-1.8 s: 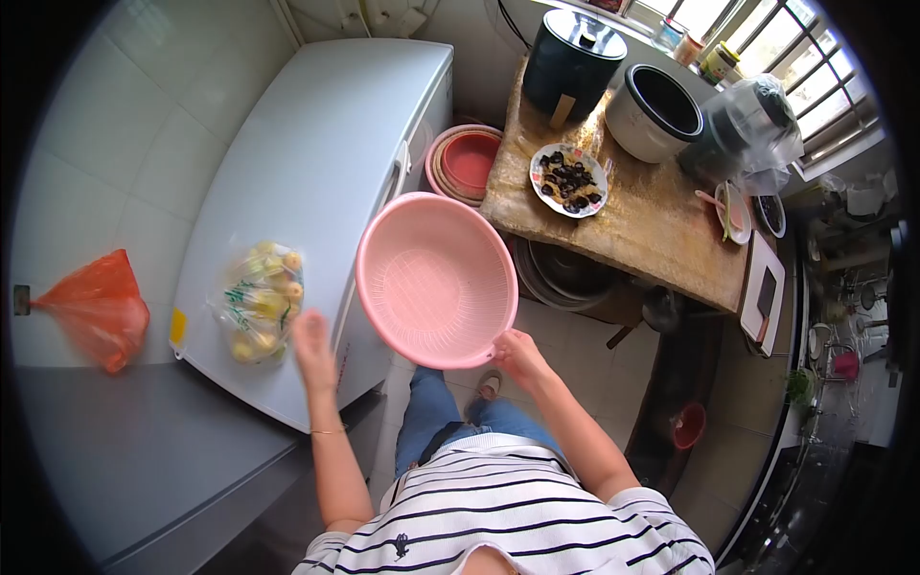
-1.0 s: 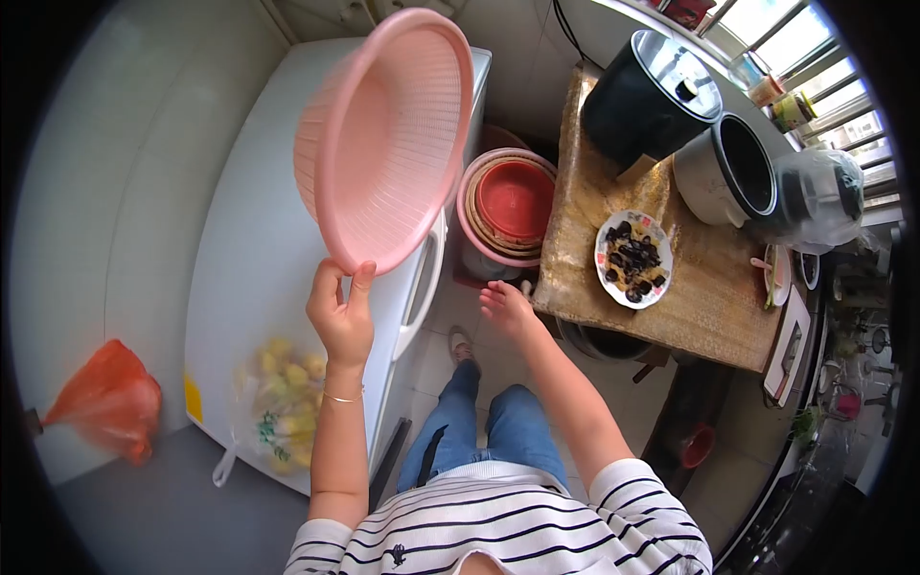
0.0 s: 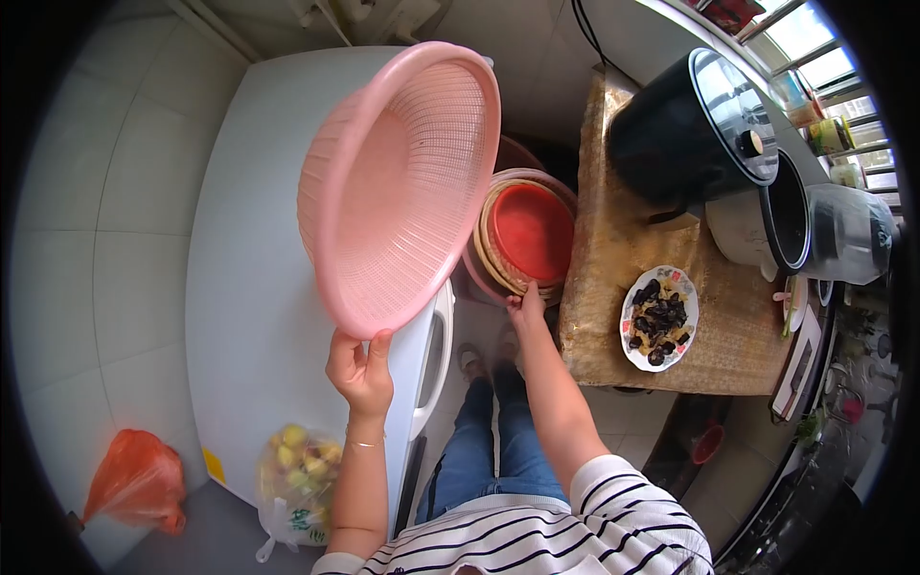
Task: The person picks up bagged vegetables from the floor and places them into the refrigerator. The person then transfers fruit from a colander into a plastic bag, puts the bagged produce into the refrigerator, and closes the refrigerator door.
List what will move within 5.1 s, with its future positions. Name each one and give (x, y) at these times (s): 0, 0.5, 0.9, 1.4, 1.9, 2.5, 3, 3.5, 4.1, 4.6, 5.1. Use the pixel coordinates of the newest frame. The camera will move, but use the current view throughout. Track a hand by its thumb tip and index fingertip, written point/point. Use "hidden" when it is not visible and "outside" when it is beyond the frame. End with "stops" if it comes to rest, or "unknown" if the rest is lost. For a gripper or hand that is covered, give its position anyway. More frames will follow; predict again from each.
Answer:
large pink plastic colander: (400, 187) (353, 172) (353, 199) (492, 257) (504, 263) (510, 251) (514, 241) stops
stack of woven baskets with red colander: (529, 234) (520, 231) (492, 225) (601, 178) (586, 194) (515, 249) (521, 255) (526, 236) (519, 243) stops
clear plastic bag of yellow fruit: (302, 482) (302, 482) (302, 482) (302, 482) (302, 482) (302, 482) (302, 482) (302, 482) (302, 482) (313, 477) (314, 509)
left hand: (382, 332)/(371, 330) (355, 317)/(346, 320) (379, 337)/(372, 346) (512, 337)/(502, 342) (495, 281)/(492, 287) (458, 328)/(457, 314) (492, 292)/(474, 295) (499, 276)/(499, 278) (432, 396)/(412, 374) (298, 527)/(264, 527) (298, 572)/(285, 569)
right hand: (528, 278)/(523, 283) (534, 299)/(528, 299) (533, 299)/(520, 304) (652, 268)/(636, 275) (641, 279)/(632, 291) (548, 322)/(538, 326) (532, 312)/(521, 313) (522, 332)/(510, 336) (527, 349)/(508, 357) (400, 445)/(392, 454) (443, 485)/(442, 486)

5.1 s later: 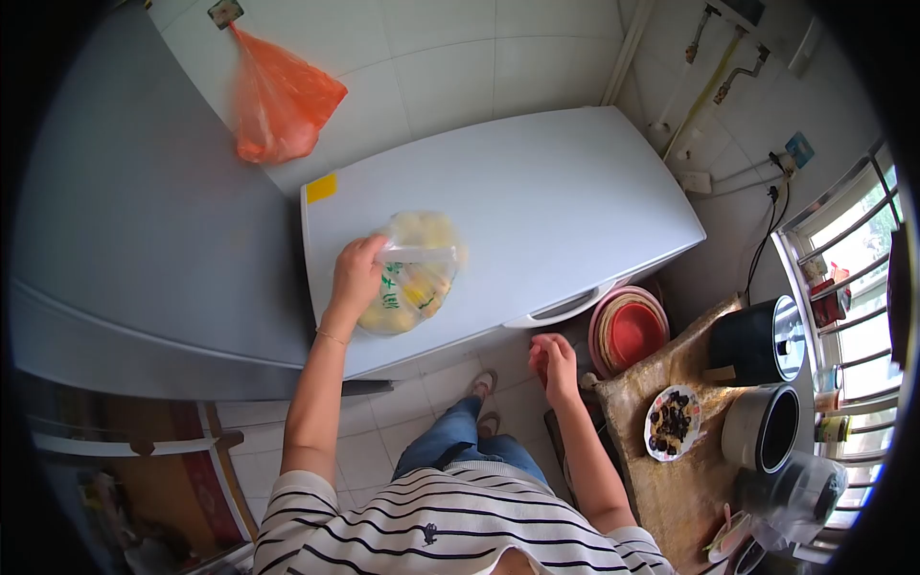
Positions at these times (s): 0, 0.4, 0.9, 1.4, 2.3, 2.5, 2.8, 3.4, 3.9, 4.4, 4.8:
clear plastic bag of yellow fruit: (408, 272) (373, 400) (251, 514) (219, 540) (168, 502) (165, 499) (163, 503) (168, 501) (178, 495) (175, 483) (181, 462)
gray refrigerator door with display panel: hidden (98, 375) (98, 375) (98, 375) (122, 381) (133, 375) (143, 398) (190, 513) (306, 537) (337, 530) (337, 530)
left hand: (374, 259)/(383, 241) (312, 383)/(315, 367) (202, 516)/(197, 505) (167, 529)/(164, 524) (124, 484)/(131, 492) (119, 480)/(126, 488) (115, 480)/(123, 488) (116, 475)/(124, 486) (126, 466)/(132, 480) (123, 454)/(131, 465) (120, 429)/(129, 433)
right hand: (543, 340)/(536, 343) (387, 410)/(389, 365) (218, 519)/(221, 513) (182, 538)/(183, 532) (126, 439)/(125, 433) (131, 437)/(129, 429) (134, 457)/(134, 451) (170, 570)/(175, 572) outside (150, 503)/(146, 487) (150, 449)/(144, 433)

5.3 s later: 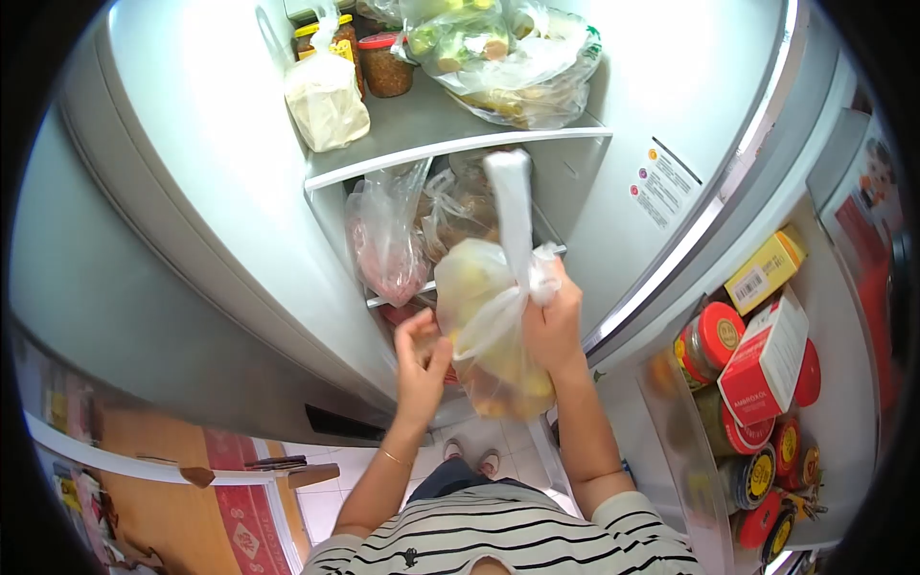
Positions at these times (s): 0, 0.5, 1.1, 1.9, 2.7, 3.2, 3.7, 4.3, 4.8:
clear plastic bag of yellow fruit: (493, 328) (411, 249) (408, 214) (411, 207) (418, 207) (420, 205) (423, 209) (414, 216) (414, 216)
left hand: (448, 340)/(431, 318) (420, 339)/(412, 299) (349, 239)/(374, 221) (361, 231)/(356, 237) (428, 253)/(375, 231) (431, 247)/(412, 201) (438, 270)/(413, 223) (457, 304)/(423, 269) (469, 425)/(463, 400)
right hand: (518, 289)/(516, 270) (449, 176)/(443, 169) (416, 191)/(416, 173) (395, 188)/(399, 172) (472, 214)/(496, 187) (466, 234)/(491, 215) (477, 235)/(500, 216) (502, 272)/(522, 246) (606, 503)/(614, 489)

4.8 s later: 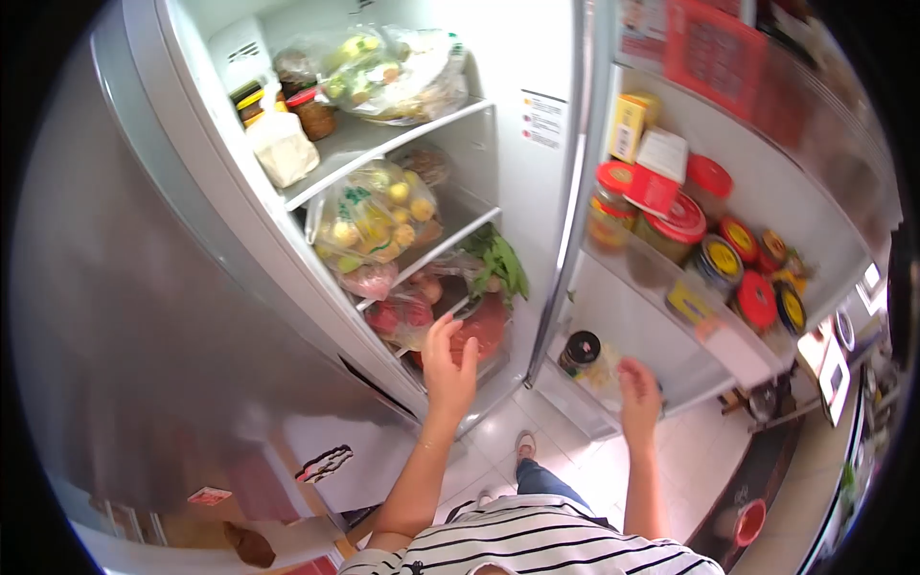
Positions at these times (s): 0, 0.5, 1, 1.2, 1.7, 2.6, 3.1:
gray refrigerator door with display panel: (704, 252) (696, 267) (670, 270) (686, 298) (607, 313) (508, 247) (505, 243)
left hand: (471, 343)/(458, 325) (579, 464)/(577, 446) (669, 520)/(670, 506) (691, 526)/(699, 512) (628, 502)/(620, 490) (454, 364)/(439, 336) (455, 376)/(461, 348)
right hand: (624, 376)/(625, 363) (783, 370)/(793, 357) (761, 356)/(756, 345) (741, 408)/(746, 386) (623, 494)/(641, 470) (662, 427)/(666, 417) (667, 425)/(673, 413)

